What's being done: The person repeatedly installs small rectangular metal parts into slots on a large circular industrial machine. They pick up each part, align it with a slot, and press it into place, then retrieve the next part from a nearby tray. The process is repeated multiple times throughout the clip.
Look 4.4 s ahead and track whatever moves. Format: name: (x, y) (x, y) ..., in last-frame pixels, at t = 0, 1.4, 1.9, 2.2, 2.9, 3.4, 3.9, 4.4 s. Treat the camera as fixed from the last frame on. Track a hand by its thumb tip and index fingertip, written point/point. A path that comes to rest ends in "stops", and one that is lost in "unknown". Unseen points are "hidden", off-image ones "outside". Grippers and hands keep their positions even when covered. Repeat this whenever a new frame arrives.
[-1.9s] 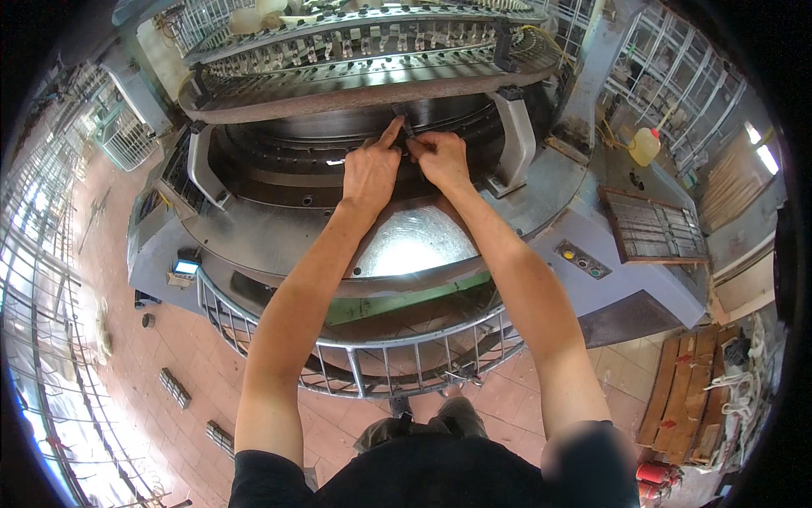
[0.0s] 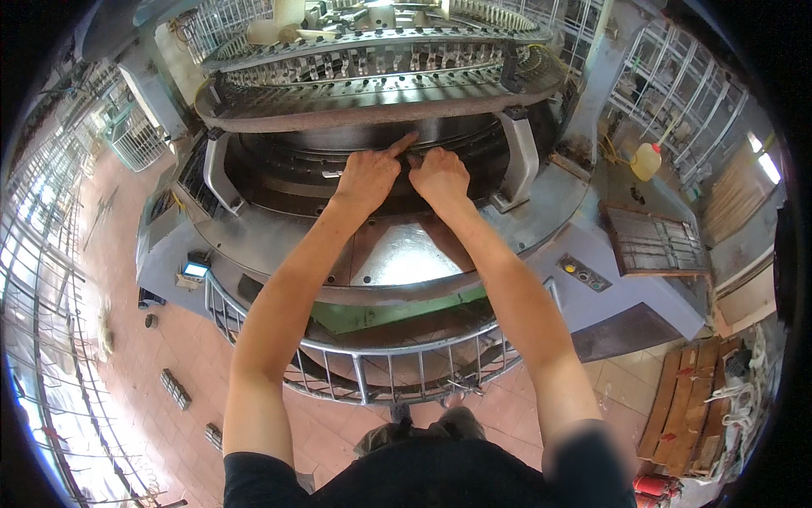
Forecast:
bundle of metal knitting needles: (332, 174) (327, 176) (324, 161) (324, 163) (388, 189) (385, 191) (402, 168) (400, 174)
small stack of metal needles: (412, 155) (417, 162) (410, 131) (409, 128) hidden hidden hidden hidden
left hand: (380, 170)/(387, 168) (381, 166)/(405, 150) (373, 144)/(395, 118) (375, 144)/(386, 133) (393, 172)/(394, 166) (379, 173)/(378, 172) (397, 154)/(390, 150) (405, 155)/(403, 151)
right hand: (411, 162)/(430, 169) (418, 177)/(423, 175) (407, 143)/(414, 140) (406, 132)/(423, 134) (407, 124)/(403, 123) (408, 127)/(403, 127) (403, 173)/(406, 174) (427, 153)/(428, 154)

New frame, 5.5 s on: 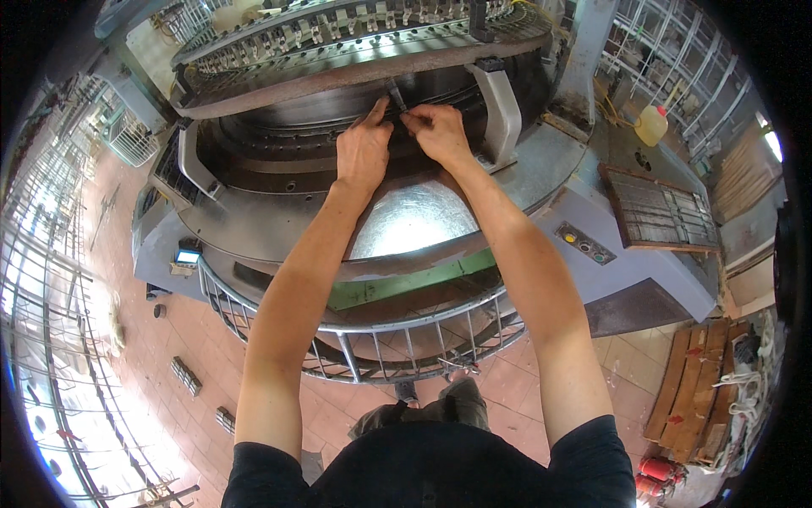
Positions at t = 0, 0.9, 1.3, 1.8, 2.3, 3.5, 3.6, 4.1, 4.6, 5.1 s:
bundle of metal knitting needles: hidden hidden hidden hidden hidden hidden hidden (318, 147) (306, 131) (351, 166)
small stack of metal needles: (401, 103) (401, 103) (402, 104) (402, 103) (403, 105) (401, 124) (403, 125) (407, 125) (392, 91) hidden
left hand: (373, 142)/(386, 129) (378, 141)/(382, 139) (378, 141)/(383, 139) (380, 140)/(386, 135) (381, 138)/(387, 135) (364, 138)/(375, 122) (369, 138)/(381, 122) (375, 129)/(404, 93) (361, 105)/(367, 96) (369, 135)/(372, 126)
right hand: (405, 116)/(409, 115) (404, 116)/(409, 115) (405, 115)/(409, 115) (406, 117)/(409, 114) (407, 117)/(409, 115) (401, 142)/(409, 139) (405, 140)/(415, 138) (408, 138)/(416, 136) (385, 93)/(397, 94) (392, 82)/(389, 83)

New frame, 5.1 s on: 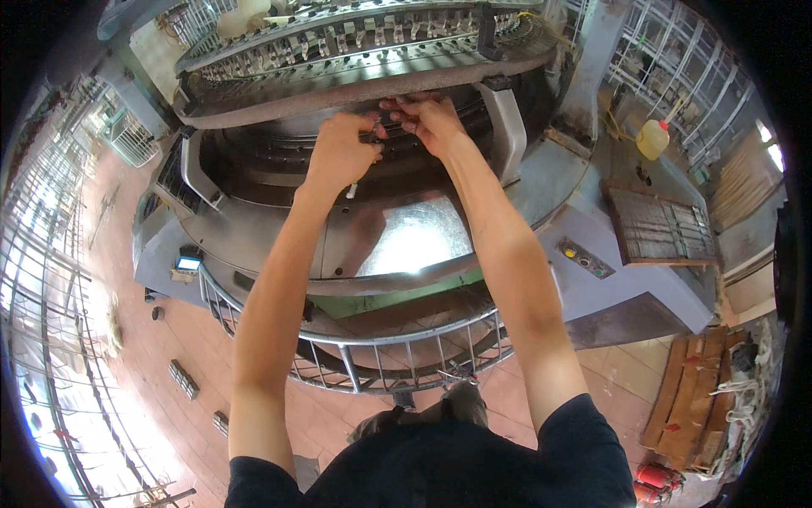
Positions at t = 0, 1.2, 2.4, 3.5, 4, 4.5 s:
bundle of metal knitting needles: (355, 180) (414, 122) (419, 120) stops
left hand: (374, 150)/(377, 141) (406, 122)/(403, 114) (407, 153)/(413, 142) stops
right hand: (397, 96)/(394, 96) (412, 137)/(413, 141) (425, 133)/(424, 128) stops

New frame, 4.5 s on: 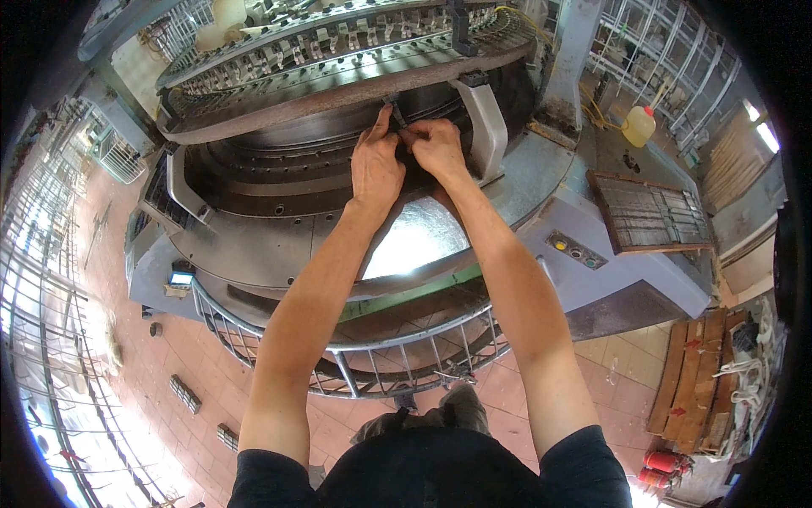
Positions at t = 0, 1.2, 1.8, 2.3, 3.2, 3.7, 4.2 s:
bundle of metal knitting needles: (400, 118) (402, 120) (401, 119) (394, 124) (402, 137) (399, 124) (391, 109)
left hand: (386, 155)/(397, 140) (388, 159)/(398, 145) (390, 151)/(394, 143) (368, 157)/(374, 147) (369, 146)/(399, 106) (358, 137)/(387, 93) (354, 120)/(369, 95)
right hand: (405, 135)/(406, 132) (407, 134)/(408, 132) (406, 135)/(406, 133) (393, 135)/(408, 140) (405, 151)/(410, 149) (399, 141)/(404, 138) (387, 121)/(397, 117)

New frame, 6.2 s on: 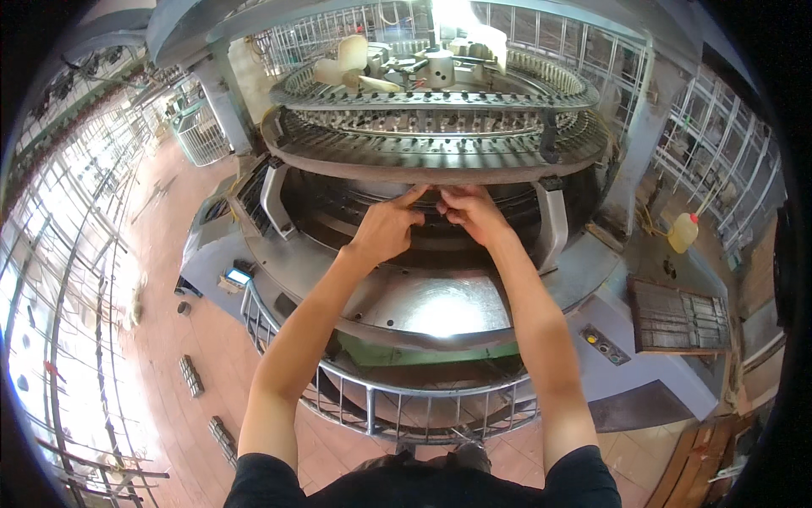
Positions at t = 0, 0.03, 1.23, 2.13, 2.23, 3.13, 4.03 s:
left hand: (406, 229)/(416, 226) (404, 232)/(414, 228) (581, 377)/(572, 355) (595, 344)/(599, 345) (599, 347)/(601, 348) (665, 375)/(663, 375) (677, 291)/(673, 289)
right hand: (446, 193)/(440, 190) (451, 190)/(446, 187) (579, 426)/(581, 418) (679, 310)/(680, 309) stops

